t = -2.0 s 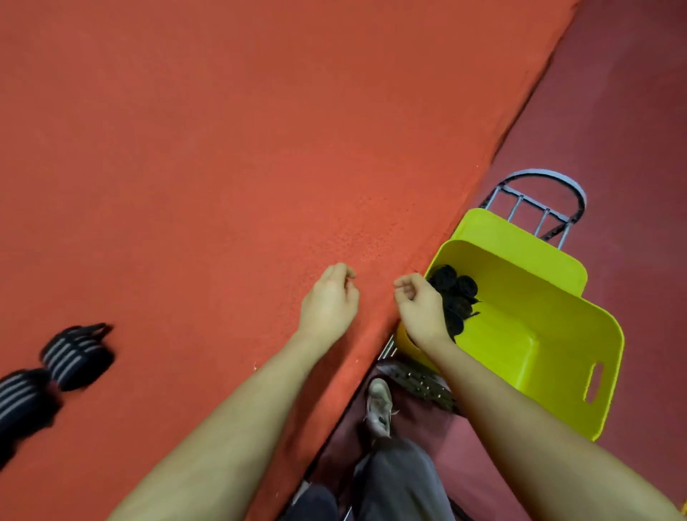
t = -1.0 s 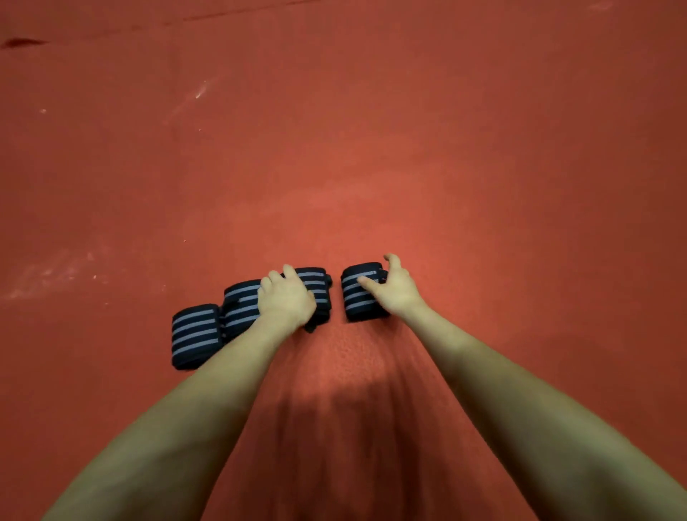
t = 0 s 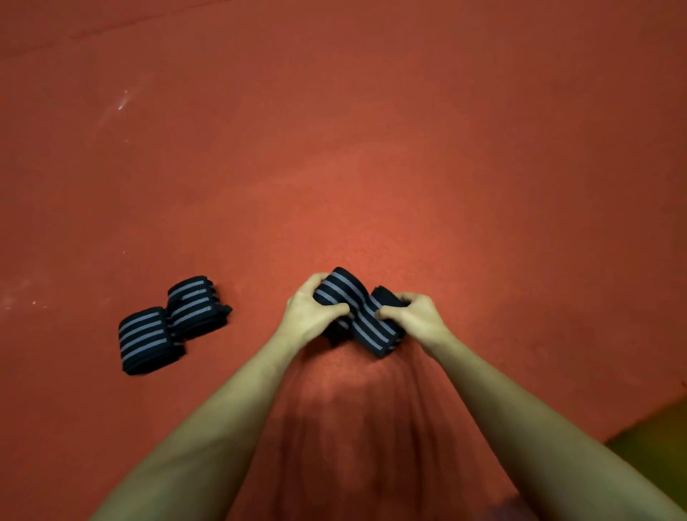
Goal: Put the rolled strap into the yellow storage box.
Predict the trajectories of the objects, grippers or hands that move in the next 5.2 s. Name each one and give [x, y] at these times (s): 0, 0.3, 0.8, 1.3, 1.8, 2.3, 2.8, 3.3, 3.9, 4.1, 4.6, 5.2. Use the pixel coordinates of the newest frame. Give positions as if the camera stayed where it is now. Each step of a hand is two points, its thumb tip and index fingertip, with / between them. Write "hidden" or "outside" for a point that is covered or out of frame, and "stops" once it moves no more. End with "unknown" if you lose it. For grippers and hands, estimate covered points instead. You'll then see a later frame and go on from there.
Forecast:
black rolled strap with grey stripes: [381, 321] [453, 361] [462, 365] [500, 369] outside outside outside outside outside outside outside outside
black rolled strap with grey stripes: [340, 301] [407, 349] [417, 362] [444, 348] outside outside outside outside outside outside outside outside
left hand: [345, 311]/[339, 282] [426, 364]/[397, 344] [433, 366]/[409, 346] [448, 352]/[436, 326] outside outside outside outside outside outside outside outside
right hand: [376, 317]/[381, 308] [442, 351]/[455, 351] [449, 358]/[466, 348] [489, 357]/[498, 350] outside outside outside outside outside outside outside outside

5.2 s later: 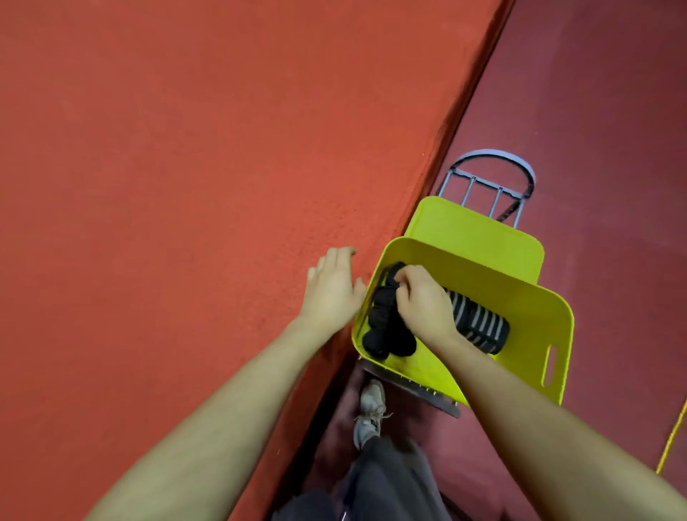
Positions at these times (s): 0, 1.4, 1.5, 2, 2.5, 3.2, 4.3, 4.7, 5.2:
black rolled strap with grey stripes: hidden outside outside outside [50, 472] [450, 321] [467, 369] [465, 373] [469, 367]
black rolled strap with grey stripes: hidden outside outside outside outside [400, 287] [434, 350] stops
left hand: [359, 276]/[352, 247] outside outside outside outside [404, 307]/[394, 268] [440, 346]/[444, 320] [427, 344]/[442, 319] [435, 348]/[443, 321]
right hand: [403, 280]/[398, 276] outside outside outside [16, 481]/[13, 464] [456, 309]/[465, 291] [471, 354]/[486, 347] [458, 377]/[472, 336] [452, 367]/[471, 338]

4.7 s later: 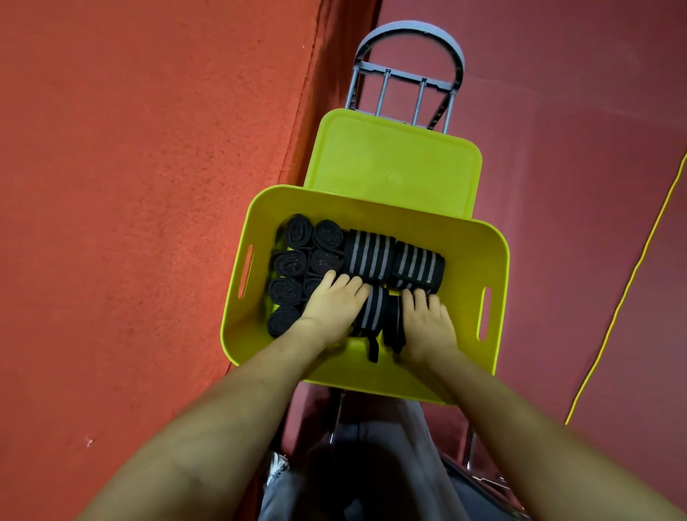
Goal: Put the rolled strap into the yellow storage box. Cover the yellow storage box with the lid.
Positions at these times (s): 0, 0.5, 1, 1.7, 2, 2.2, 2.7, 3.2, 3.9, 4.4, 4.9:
yellow plastic box lid: [394, 168] [394, 168] [394, 168] [393, 185] [392, 186] [395, 177] [419, 103] outside [361, 314] [369, 296] [371, 294]
left hand: [352, 308]/[367, 274] [360, 313]/[367, 277] [340, 229]/[341, 195] [374, 140]/[375, 114] [374, 136]/[385, 105] [377, 116]/[388, 97] [374, 78]/[385, 58] outside [357, 201]/[345, 197] stops
right hand: [394, 336]/[406, 284] [385, 327]/[403, 288] [403, 236]/[399, 221] [401, 151]/[409, 132] [409, 131]/[413, 120] [415, 104]/[417, 101] [412, 70]/[424, 64] outside [365, 207]/[377, 210] [384, 197]/[385, 200] [386, 201]/[393, 213]

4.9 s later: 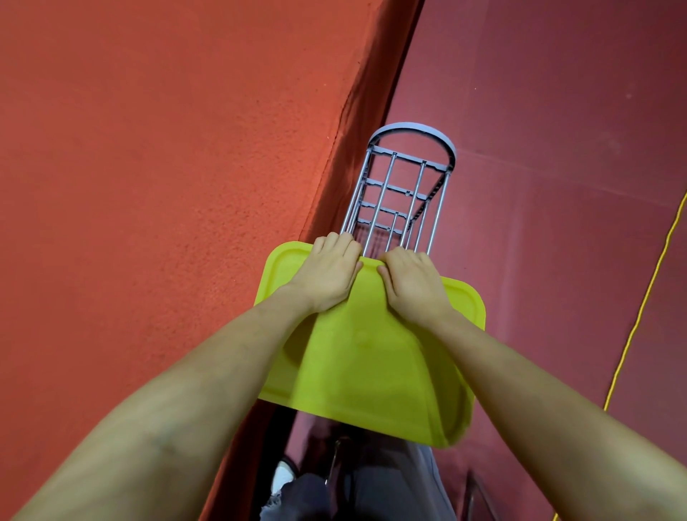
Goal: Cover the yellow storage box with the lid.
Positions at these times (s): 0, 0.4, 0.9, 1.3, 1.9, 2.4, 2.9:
left hand: [360, 259]/[348, 260] [360, 256]/[353, 255] [361, 260]/[353, 250] [310, 284]/[264, 262] [301, 280]/[264, 251] [305, 287]/[269, 257] [304, 284]/[268, 255]
right hand: [382, 264]/[388, 273] [379, 262]/[386, 266] [391, 266]/[400, 268] [428, 300]/[480, 295] [468, 311]/[489, 318] [483, 327]/[492, 322] [477, 316]/[487, 315]

